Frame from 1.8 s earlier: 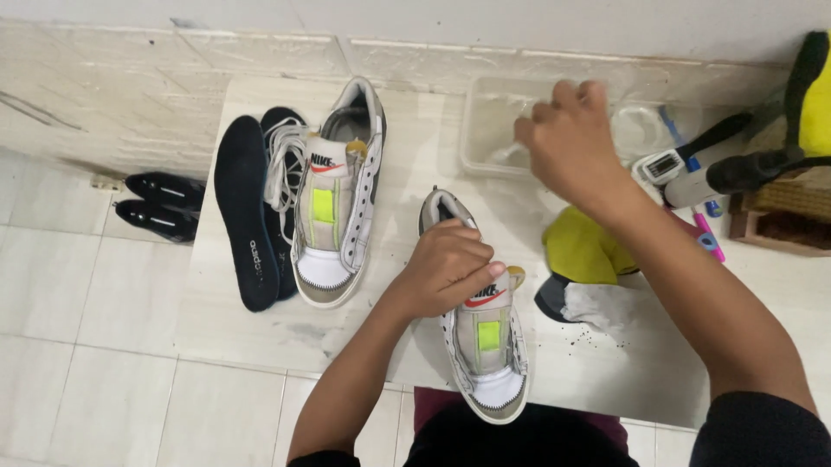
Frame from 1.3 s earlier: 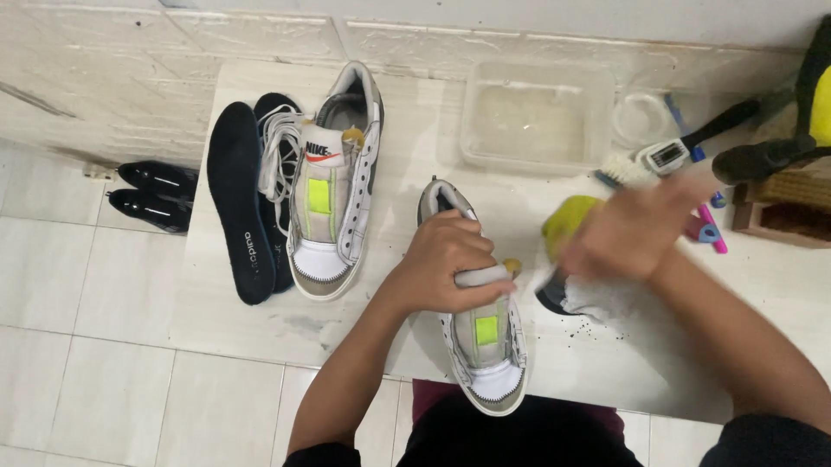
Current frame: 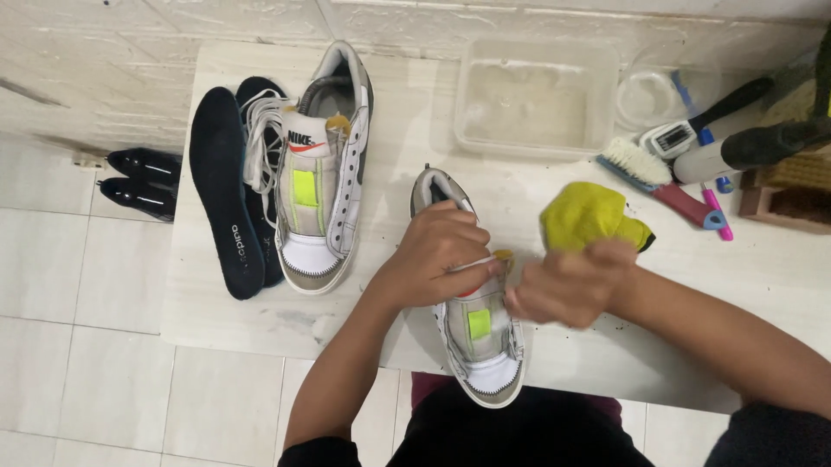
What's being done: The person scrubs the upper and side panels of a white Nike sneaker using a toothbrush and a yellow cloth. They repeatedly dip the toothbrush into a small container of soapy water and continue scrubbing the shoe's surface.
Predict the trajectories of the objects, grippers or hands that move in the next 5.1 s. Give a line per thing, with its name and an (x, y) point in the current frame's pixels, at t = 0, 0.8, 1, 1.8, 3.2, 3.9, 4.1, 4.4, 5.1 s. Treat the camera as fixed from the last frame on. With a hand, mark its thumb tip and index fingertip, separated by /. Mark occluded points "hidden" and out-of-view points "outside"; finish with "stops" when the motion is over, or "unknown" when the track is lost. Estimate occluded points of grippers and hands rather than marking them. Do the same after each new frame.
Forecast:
white toothbrush: (512, 315) (502, 309) (485, 346) (506, 331) (572, 69) (487, 322) (498, 280) (497, 301) (483, 341)
left hand: (506, 260)/(467, 281) (501, 257)/(465, 279) (500, 256)/(463, 280) (500, 260)/(467, 281) (499, 255)/(448, 269) (493, 249)/(459, 276) stops
right hand: (506, 291)/(542, 297) (509, 281)/(539, 293) (489, 311)/(513, 325) (509, 296)/(534, 315) (615, 74)/(601, 70) (498, 277)/(524, 286) (514, 227)/(547, 253) (504, 276)/(529, 288) (473, 328)/(498, 332)

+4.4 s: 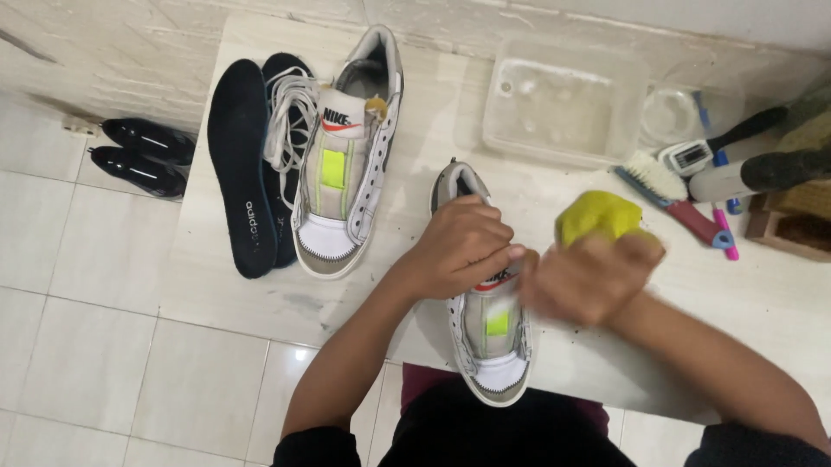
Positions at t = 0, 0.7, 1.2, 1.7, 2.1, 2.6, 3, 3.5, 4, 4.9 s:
white toothbrush: (519, 296) (501, 336) (505, 327) (529, 297) (517, 336) (520, 302) (508, 342) (533, 303) (527, 317) (517, 336)
right hand: (530, 271)/(551, 286) (493, 321)/(515, 328) (494, 323)/(514, 332) (497, 324)/(527, 337) (505, 328)/(532, 339) (522, 281)/(549, 298) (520, 302)/(539, 317) (548, 267)/(568, 279) (528, 290)/(548, 306) (515, 306)/(536, 320)

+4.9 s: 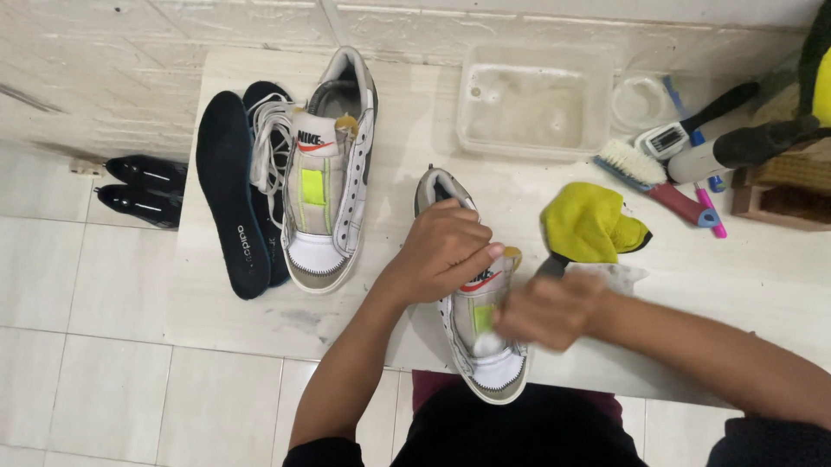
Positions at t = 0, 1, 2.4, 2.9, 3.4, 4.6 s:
white toothbrush: (503, 333) (507, 273) (475, 311) (496, 335) (511, 329) (520, 273)
right hand: (497, 304)/(521, 316) (494, 275)/(525, 286) (478, 288)/(483, 299) (480, 319)/(505, 322) (599, 271)/(593, 269) (521, 250)/(546, 268)

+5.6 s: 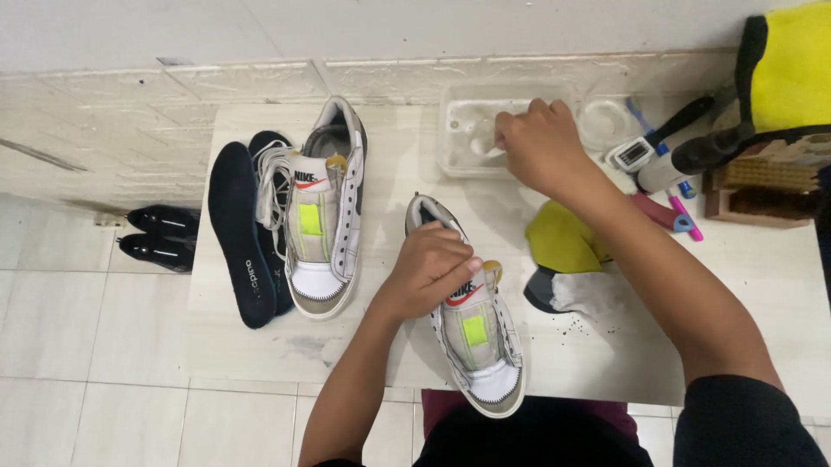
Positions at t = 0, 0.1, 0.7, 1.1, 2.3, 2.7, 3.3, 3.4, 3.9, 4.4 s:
white Nike sneaker with neon tongue patch: (465, 305) (463, 302) (462, 304) (465, 302) (471, 327) stops
white toothbrush: (499, 149) (506, 124) (551, 111) (517, 289) (502, 338) (502, 339) (496, 346) (500, 332) (501, 332) (491, 362)
left hand: (480, 256)/(441, 278) (479, 255)/(440, 278) (481, 264)/(438, 280) (492, 274)/(461, 288) (491, 319)/(477, 317) (505, 310)/(484, 320) (505, 303)/(469, 316) stops
right hand: (539, 142)/(522, 129) (543, 139)/(525, 122) (591, 82)/(571, 96) (525, 246)/(546, 253) (504, 307)/(527, 310) (509, 309)/(532, 311) (496, 319)/(521, 323) (505, 302)/(529, 306) (499, 299)/(529, 299) (494, 331)/(512, 327)

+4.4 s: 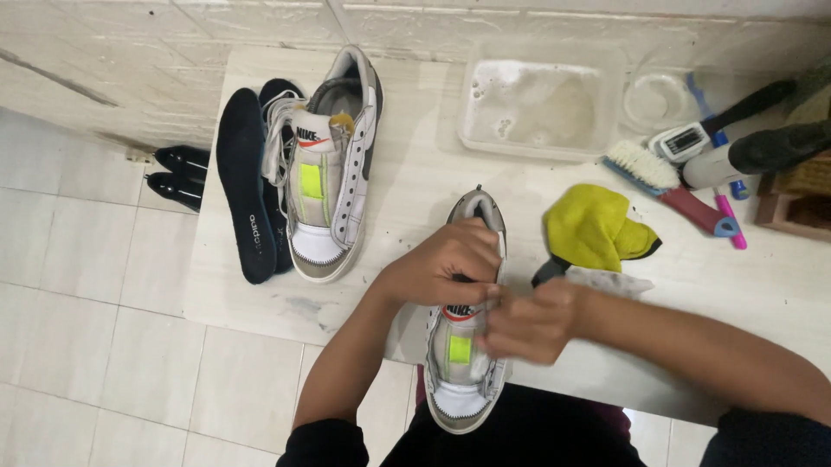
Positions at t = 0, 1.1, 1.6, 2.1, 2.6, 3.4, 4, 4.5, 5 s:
white Nike sneaker with neon tongue patch: (465, 315) (509, 308) (513, 312) (510, 308) (510, 302) (511, 300) (505, 299) stops
white toothbrush: (486, 350) (616, 132) (602, 105) (550, 263) (540, 282) (531, 289) (547, 273) (502, 315) (508, 302)
left hand: (509, 292)/(464, 298) (521, 243)/(488, 274) (515, 265)/(520, 278) (530, 263)/(503, 279) (531, 255)/(499, 275) (531, 252)/(496, 273) (522, 277)/(503, 271) (525, 258)/(493, 269) (510, 268)/(502, 269)
right hand: (493, 320)/(513, 317) (640, 96)/(671, 132) (638, 86)/(631, 111) (562, 224)/(596, 250) (548, 245)/(576, 266) (542, 252)/(568, 268) (572, 226)/(601, 252) (529, 278)/(549, 283) (522, 263)/(550, 287)

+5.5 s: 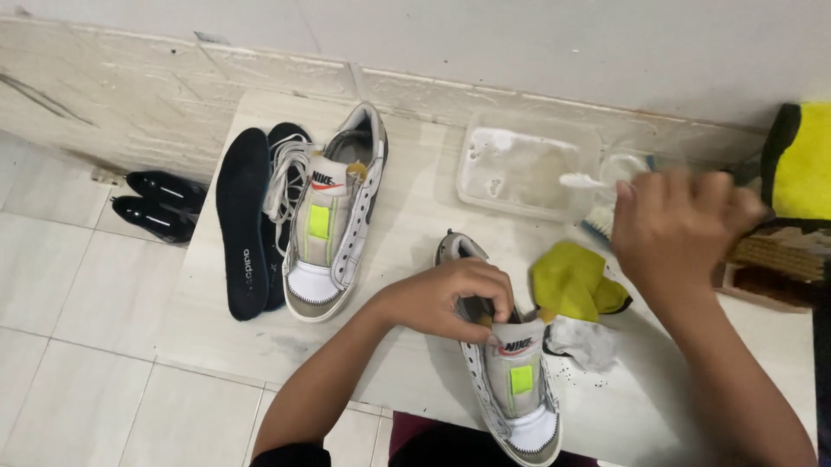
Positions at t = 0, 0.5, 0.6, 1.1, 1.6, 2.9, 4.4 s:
white toothbrush: (600, 184) (586, 179) (593, 200) (519, 353) (524, 341) (528, 348) (536, 339)
left hand: (494, 338)/(496, 328) (502, 344)/(498, 334) (516, 341)/(499, 332) (524, 314)/(499, 320) (520, 314)/(504, 327) (524, 305)/(490, 320) (519, 315)/(529, 327)
right hand: (631, 190)/(643, 205) (639, 178)/(617, 193) (633, 183)/(640, 208) (538, 313)/(564, 327) (523, 303)/(551, 318) (530, 329)/(546, 333) (543, 296)/(563, 301)

